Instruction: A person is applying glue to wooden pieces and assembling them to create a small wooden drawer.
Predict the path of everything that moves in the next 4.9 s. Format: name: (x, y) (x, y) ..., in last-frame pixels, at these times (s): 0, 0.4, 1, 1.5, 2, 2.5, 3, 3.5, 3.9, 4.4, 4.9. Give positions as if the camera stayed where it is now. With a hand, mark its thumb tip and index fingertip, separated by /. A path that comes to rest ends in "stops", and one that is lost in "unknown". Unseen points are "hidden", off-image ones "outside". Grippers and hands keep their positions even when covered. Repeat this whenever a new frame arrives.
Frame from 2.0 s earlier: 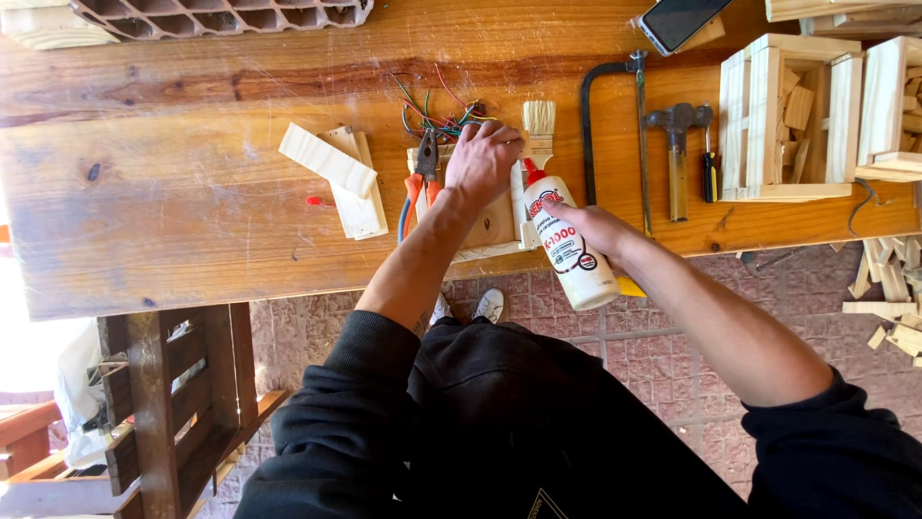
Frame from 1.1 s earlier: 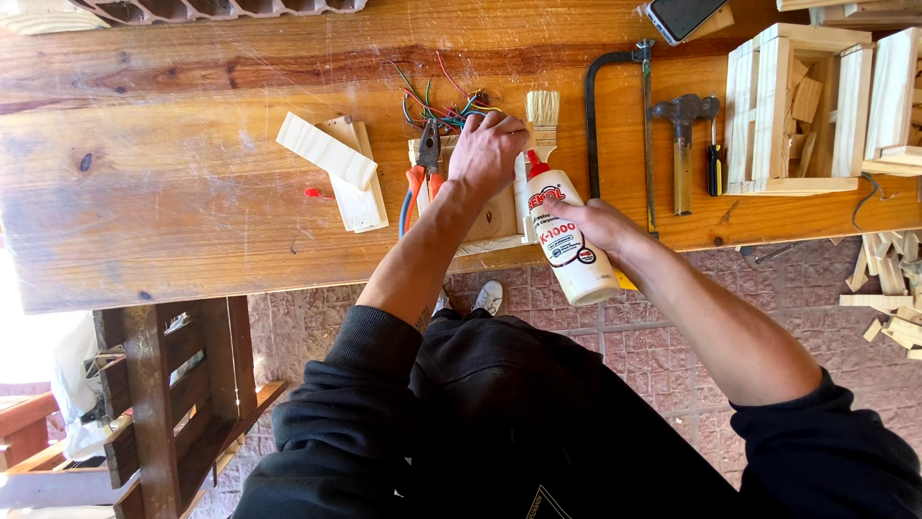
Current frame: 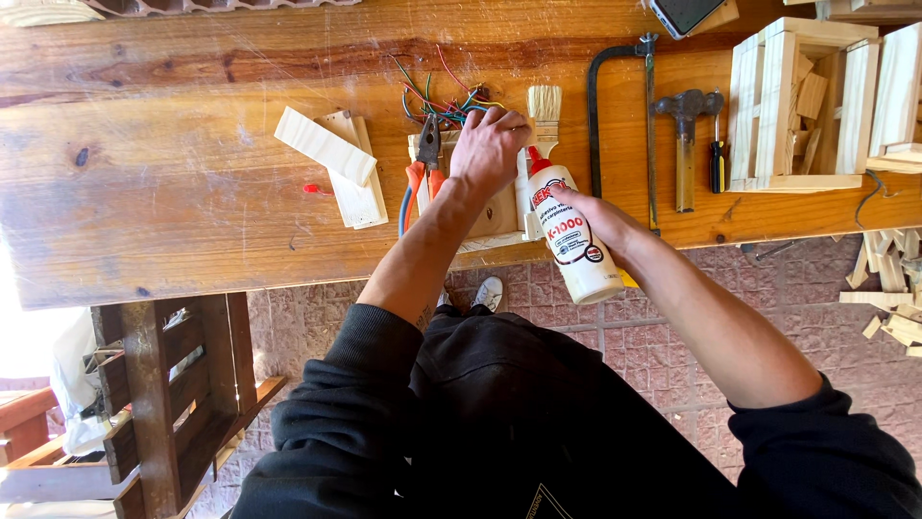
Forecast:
white glue bottle with red nozzle: (571, 231) (567, 230) (568, 230) (569, 229) (570, 222) (569, 222) (569, 222) (567, 229) (576, 240) (586, 234) (595, 237)
right hand: (545, 190)/(543, 221) (542, 199)/(548, 225) (544, 194)/(545, 221) (549, 183)/(539, 214) (546, 186)/(545, 217) (552, 171)/(535, 200) (550, 181)/(539, 204) (556, 189)/(539, 210) (576, 205)/(552, 218) (576, 205)/(566, 217) (589, 211)/(577, 213)

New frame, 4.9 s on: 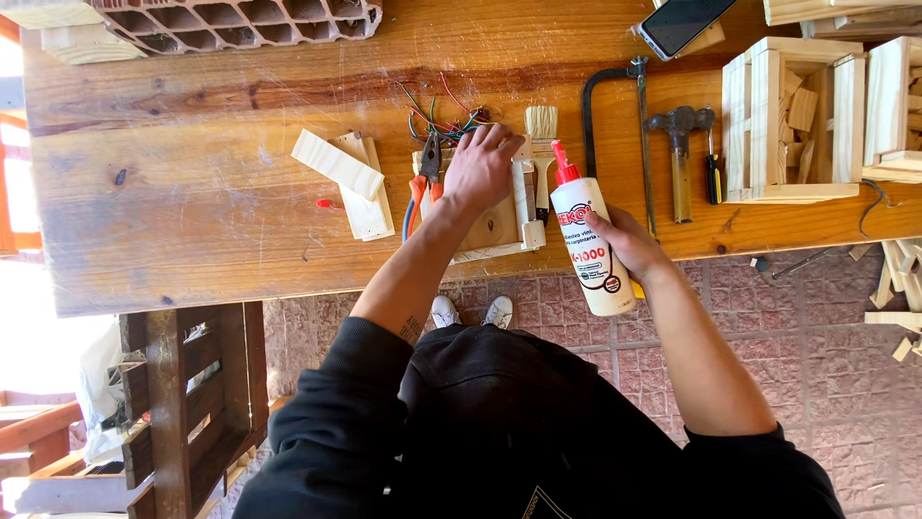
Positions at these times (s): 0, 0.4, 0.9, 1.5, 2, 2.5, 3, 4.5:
white glue bottle with red nozzle: (589, 241) (601, 242) (636, 237) (663, 230) (653, 238) (636, 223) (654, 216) (611, 228)
left hand: (510, 169)/(519, 149) (495, 226)/(496, 204) (508, 316)/(506, 304) (565, 302)/(544, 277) (576, 295)/(545, 264) (554, 238)/(533, 208) (555, 225)/(538, 224) (470, 299)/(441, 291)
right hand: (581, 215)/(572, 219) (577, 232)/(582, 221) (606, 248)/(613, 221) (652, 251)/(637, 210) (651, 266)/(629, 222) (635, 249)/(613, 202) (651, 241)/(634, 197) (594, 252)/(597, 205)

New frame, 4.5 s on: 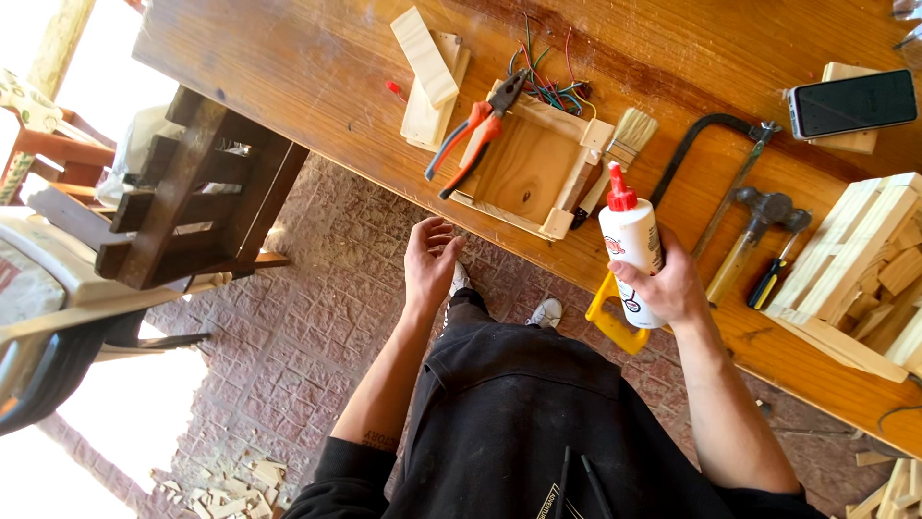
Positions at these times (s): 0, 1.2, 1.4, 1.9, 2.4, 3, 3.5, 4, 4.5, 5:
white glue bottle with red nozzle: (632, 255) (653, 247) (669, 222) (655, 194) stops
small shallow wooden drawer: (529, 166) (529, 166) (529, 166) (529, 166) (529, 166) (531, 157) (532, 148) (531, 141) (539, 122) (554, 79)
orange-handled pliers: (481, 125) (481, 125) (481, 125) (481, 125) (481, 125) (484, 117) (485, 106) (485, 100) (496, 73) (506, 23)
left hand: (464, 241)/(444, 219) (456, 201)/(449, 198) (452, 204)/(441, 199) (421, 211)/(417, 200) (414, 182)/(425, 182) (419, 110)/(452, 121) (439, 89)/(460, 103) (442, 81)/(465, 95) (452, 57)/(473, 72) (461, 3)/(485, 21)
right hand: (602, 267)/(635, 228) (619, 247)/(656, 228) (627, 225)/(683, 202) (623, 201)/(683, 187) (588, 239)/(599, 238) (593, 159)/(592, 176) (598, 137)/(598, 169) (602, 123)/(601, 157) (612, 98)/(608, 136) (637, 53)/(630, 100)

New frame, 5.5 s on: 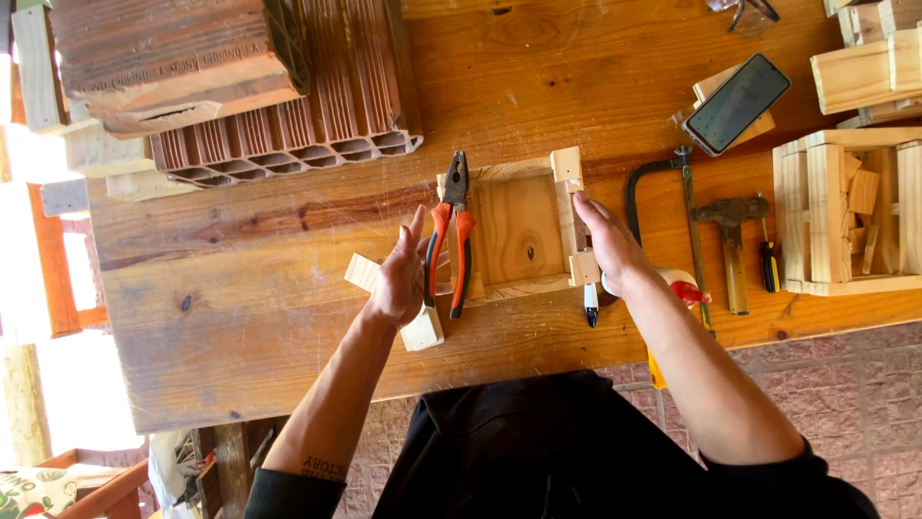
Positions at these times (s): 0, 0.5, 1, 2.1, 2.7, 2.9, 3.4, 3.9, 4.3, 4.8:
small shallow wooden drawer: (517, 228) (534, 167) (559, 125) (565, 109) stops
orange-handled pliers: (451, 223) (466, 158) (497, 110) (519, 89) stops
bunch of colored wires: (497, 230) (497, 230) (497, 230) (497, 230) (497, 230) (509, 232) (487, 238) (476, 227) (491, 238) (528, 240)
left hand: (401, 230)/(418, 210) (416, 162)/(433, 151) (452, 114)/(464, 111) (488, 72)/(491, 80) (488, 195)/(483, 185) (513, 249)/(519, 204) (509, 243)/(517, 221) (477, 204)/(478, 195) (502, 232)/(503, 223) (542, 222)/(543, 220)
right hand: (578, 186)/(577, 192) (595, 112)/(591, 130) (625, 57)/(622, 87) (620, 51)/(625, 82) (689, 53)/(683, 67) (762, 80)/(745, 79) (738, 231)/(736, 214) (574, 275)/(565, 261) (513, 248)/(511, 231) (562, 236)/(560, 227)

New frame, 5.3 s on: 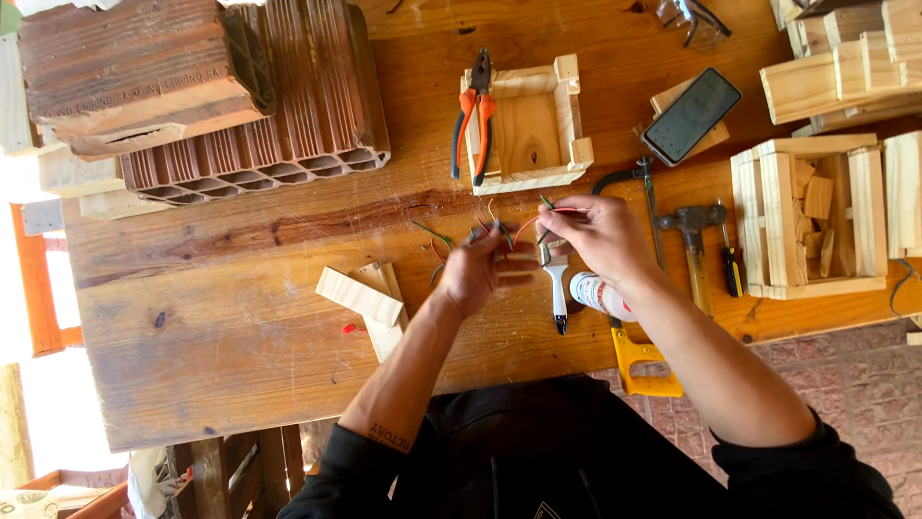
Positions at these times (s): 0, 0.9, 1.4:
short green and red wire pieces: (545, 215) (505, 130) (513, 133)
left hand: (497, 229)/(515, 226) (499, 237)/(505, 248) (522, 250)/(522, 261)
right hand: (546, 217)/(544, 214) (530, 136)/(535, 134) (533, 183)/(529, 187)

